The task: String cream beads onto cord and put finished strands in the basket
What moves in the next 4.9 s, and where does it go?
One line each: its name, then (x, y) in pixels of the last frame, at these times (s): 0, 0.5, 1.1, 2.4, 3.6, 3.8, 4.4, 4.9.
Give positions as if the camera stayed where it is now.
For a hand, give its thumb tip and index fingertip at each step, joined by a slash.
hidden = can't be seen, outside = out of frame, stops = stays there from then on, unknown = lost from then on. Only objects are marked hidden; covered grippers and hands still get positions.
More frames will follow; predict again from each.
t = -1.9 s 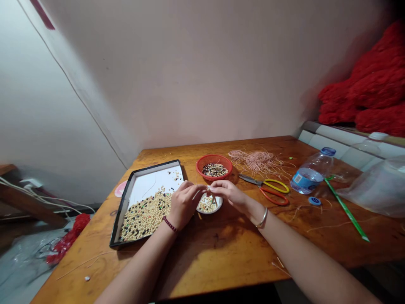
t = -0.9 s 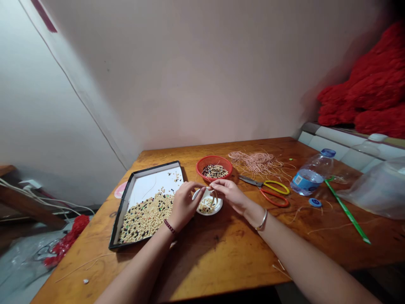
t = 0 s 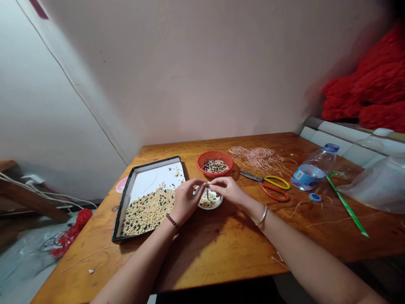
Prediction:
left hand: (206, 186)/(207, 187) (208, 187)/(207, 185) (209, 189)/(207, 184) (213, 190)/(210, 178) (211, 188)/(210, 188) (210, 186)/(210, 184) (209, 188)/(210, 187) (208, 184)/(206, 184)
right hand: (207, 187)/(207, 188) (210, 180)/(208, 190) (208, 185)/(213, 193) (210, 182)/(209, 190) stops

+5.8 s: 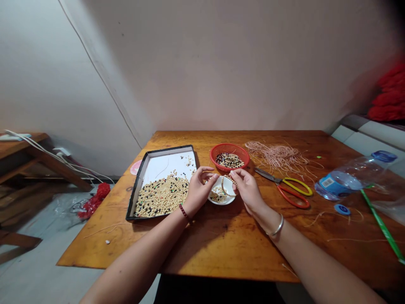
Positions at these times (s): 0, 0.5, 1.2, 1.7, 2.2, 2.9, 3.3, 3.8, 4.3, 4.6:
left hand: (220, 176)/(214, 172) (218, 175)/(213, 175) (220, 175)/(212, 176) (221, 176)/(212, 177) (223, 178)/(217, 174) (219, 181)/(217, 176) (223, 183)/(222, 175) (225, 184)/(224, 187) (222, 183)/(221, 185) (220, 183)/(220, 184)
right hand: (231, 172)/(231, 177) (228, 173)/(229, 178) (234, 171)/(232, 174) (235, 171)/(233, 175) (232, 171)/(229, 174) (224, 177)/(224, 177) (224, 177)/(233, 179) (226, 180)/(230, 181) (223, 185)/(219, 180) (223, 183)/(219, 181)

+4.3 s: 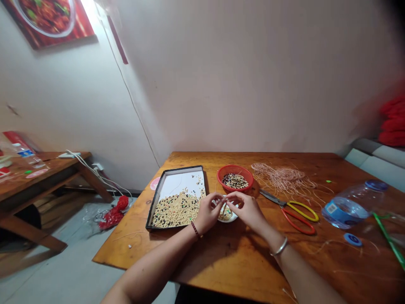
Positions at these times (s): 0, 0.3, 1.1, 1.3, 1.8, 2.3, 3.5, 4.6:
right hand: (227, 202)/(225, 198) (228, 201)/(224, 199) (230, 193)/(229, 195) (230, 195)/(229, 196) (230, 194)/(228, 195) (227, 197)/(226, 197) (231, 194)/(231, 191) (235, 191)/(237, 193)

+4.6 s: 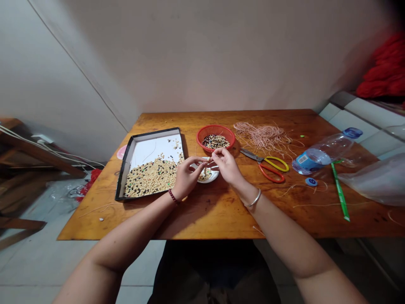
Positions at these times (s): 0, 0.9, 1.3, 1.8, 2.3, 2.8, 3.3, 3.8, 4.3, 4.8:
right hand: (211, 153)/(214, 155) (207, 157)/(210, 160) (208, 156)/(211, 160) (208, 156)/(209, 156) (205, 160)/(204, 159) (206, 163)/(204, 160) (207, 162)/(204, 161) (206, 160)/(204, 160) (205, 160)/(203, 163) (203, 164)/(203, 165)

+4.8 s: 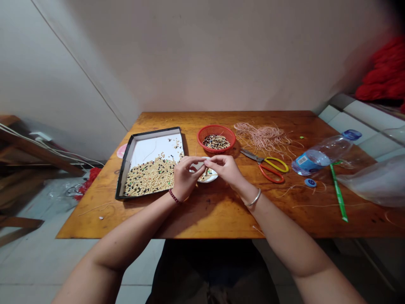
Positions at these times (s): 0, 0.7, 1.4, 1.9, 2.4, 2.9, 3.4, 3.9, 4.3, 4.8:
left hand: (206, 165)/(206, 160) (205, 162)/(198, 161) (206, 161)/(206, 158) (203, 159)/(203, 161) (202, 160)/(202, 162) (204, 160)/(204, 163) (207, 163)/(205, 165) (206, 162)/(204, 163) (206, 162)/(200, 158) (207, 162)/(204, 154)
right hand: (204, 164)/(204, 164) (206, 165)/(206, 162) (205, 159)/(205, 161) (207, 158)/(208, 161) (210, 156)/(211, 159) (211, 156)/(213, 158) (206, 160)/(206, 159) stops

